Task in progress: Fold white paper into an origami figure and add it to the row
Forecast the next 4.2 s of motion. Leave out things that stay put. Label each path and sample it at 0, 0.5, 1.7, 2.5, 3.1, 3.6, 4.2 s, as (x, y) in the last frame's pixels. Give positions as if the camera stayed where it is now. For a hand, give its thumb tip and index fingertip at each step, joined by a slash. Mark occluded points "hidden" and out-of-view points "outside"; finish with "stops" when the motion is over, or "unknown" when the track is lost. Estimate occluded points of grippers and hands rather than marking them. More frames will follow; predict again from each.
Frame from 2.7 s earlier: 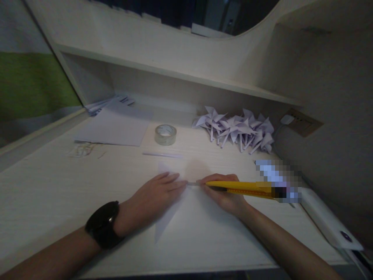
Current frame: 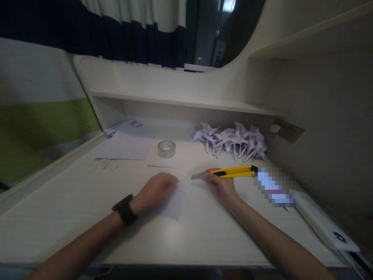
yellow utility knife: (228, 173) (227, 181) (228, 191) (228, 193) stops
creased white paper square: (175, 196) (173, 195) (167, 187) (167, 188) (168, 188) (161, 205) (162, 203)
left hand: (177, 185)/(179, 185) (165, 196)/(179, 196) (182, 202)/(184, 201) (182, 202)/(185, 200) (181, 202)/(179, 192) (179, 195)/(180, 194) (181, 192)/(182, 198)
right hand: (206, 173)/(209, 171) (200, 182)/(202, 180) (198, 195)/(196, 193) (198, 195)/(195, 194) stops

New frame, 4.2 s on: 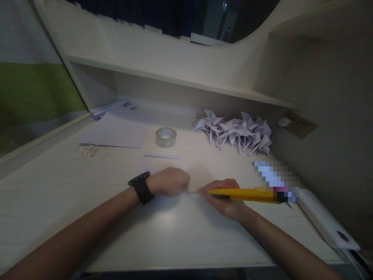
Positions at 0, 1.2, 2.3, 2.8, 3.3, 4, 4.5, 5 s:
yellow utility knife: (241, 194) (242, 195) (241, 195) (241, 196) (241, 195) (241, 196) (246, 174) (223, 191)
creased white paper square: (161, 198) (162, 199) (161, 199) (161, 199) (160, 200) (162, 200) (164, 193) (169, 183)
left hand: (183, 187)/(184, 192) (183, 186)/(183, 191) (183, 186)/(183, 192) (183, 187)/(183, 192) (182, 187)/(183, 192) (182, 187)/(183, 191) (183, 173)/(183, 176) (186, 162)/(187, 162)
right hand: (204, 195)/(201, 194) (204, 197)/(200, 194) (204, 197)/(201, 194) (203, 197)/(200, 194) (204, 196)/(200, 194) (204, 197)/(200, 194) (216, 168)/(217, 166) (216, 174)/(208, 170)

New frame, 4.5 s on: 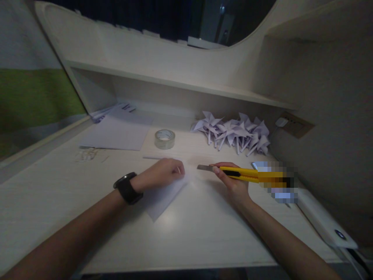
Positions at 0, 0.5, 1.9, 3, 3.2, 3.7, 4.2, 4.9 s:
yellow utility knife: (244, 174) (221, 191) (191, 145) (201, 145) (201, 144) (202, 147) (208, 147) (214, 149)
creased white paper square: (163, 194) (168, 185) (165, 167) (179, 158) (178, 156) (179, 157) (184, 158) (184, 153)
left hand: (181, 174)/(182, 177) (184, 163)/(186, 164) (161, 138)/(164, 144) (183, 169)/(180, 150) (182, 165)/(178, 147) (182, 166)/(178, 147) (182, 163)/(188, 154) (182, 161)/(186, 155)
right hand: (214, 169)/(215, 167) (214, 175)/(206, 170) (180, 163)/(184, 169) (186, 157)/(190, 162) (187, 155)/(187, 163) (186, 158)/(188, 163) (189, 159)/(191, 161) (191, 156)/(196, 160)

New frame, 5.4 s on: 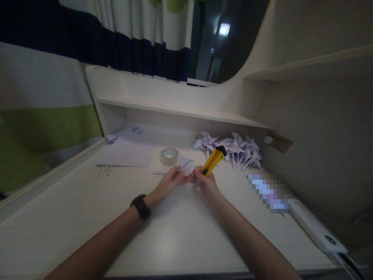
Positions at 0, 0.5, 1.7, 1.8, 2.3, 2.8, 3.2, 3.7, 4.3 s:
yellow utility knife: (212, 163) (212, 160) (209, 158) (209, 159) (201, 162) (221, 157) (226, 160) (224, 161) (223, 175)
creased white paper square: (186, 166) (185, 170) (179, 168) (177, 168) (176, 165) (177, 166) (178, 167) (182, 173) (183, 175)
right hand: (195, 169)/(196, 174) (195, 169)/(194, 174) (197, 166)/(198, 173) (198, 167)/(199, 173) (194, 172)/(198, 177) (212, 154)/(207, 161) (227, 151)/(214, 162) (216, 157)/(209, 164) (198, 168)/(198, 170)

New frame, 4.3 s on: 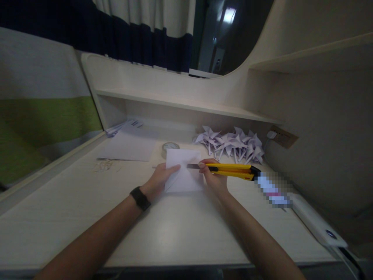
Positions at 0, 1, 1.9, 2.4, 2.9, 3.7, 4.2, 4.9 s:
yellow utility knife: (226, 170) (224, 172) (220, 177) (220, 179) (222, 178) (219, 180) (213, 181) (207, 185)
creased white paper square: (184, 170) (183, 170) (182, 170) (182, 170) (183, 170) (183, 167) (180, 163) (179, 163)
right hand: (200, 163)/(200, 165) (197, 166)/(197, 168) (193, 170)/(193, 171) (194, 170)/(193, 172) (197, 168)/(196, 170) (199, 170)/(198, 170) (194, 173)/(194, 166) (188, 178)/(189, 166)

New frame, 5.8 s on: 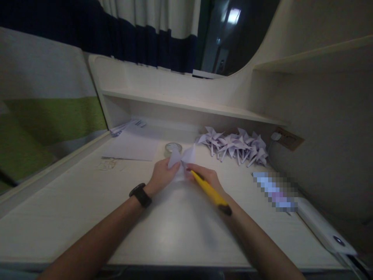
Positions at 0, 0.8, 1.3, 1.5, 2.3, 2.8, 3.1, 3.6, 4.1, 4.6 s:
yellow utility knife: (207, 189) (215, 176) (194, 205) (210, 195) (220, 181) (217, 182) (218, 183) (224, 185) stops
creased white paper square: (183, 163) (184, 164) (176, 163) (175, 163) (178, 171) (177, 176) (179, 176) (186, 165) (190, 163) (186, 158)
left hand: (180, 163)/(178, 168) (179, 162)/(178, 167) (177, 163)/(177, 164) (176, 163)/(177, 162) (177, 171)/(179, 169) (179, 175)/(180, 177) (178, 173)/(179, 173) (182, 168)/(183, 162) (185, 176)/(185, 170) (179, 174)/(182, 167)
right hand: (189, 178)/(186, 168) (194, 169)/(191, 162) (188, 185)/(178, 175) (200, 178)/(194, 166) (218, 173)/(210, 169) (219, 173)/(209, 168) (220, 173)/(210, 166) (197, 170)/(200, 160) (203, 171)/(203, 166) (204, 179)/(201, 167)

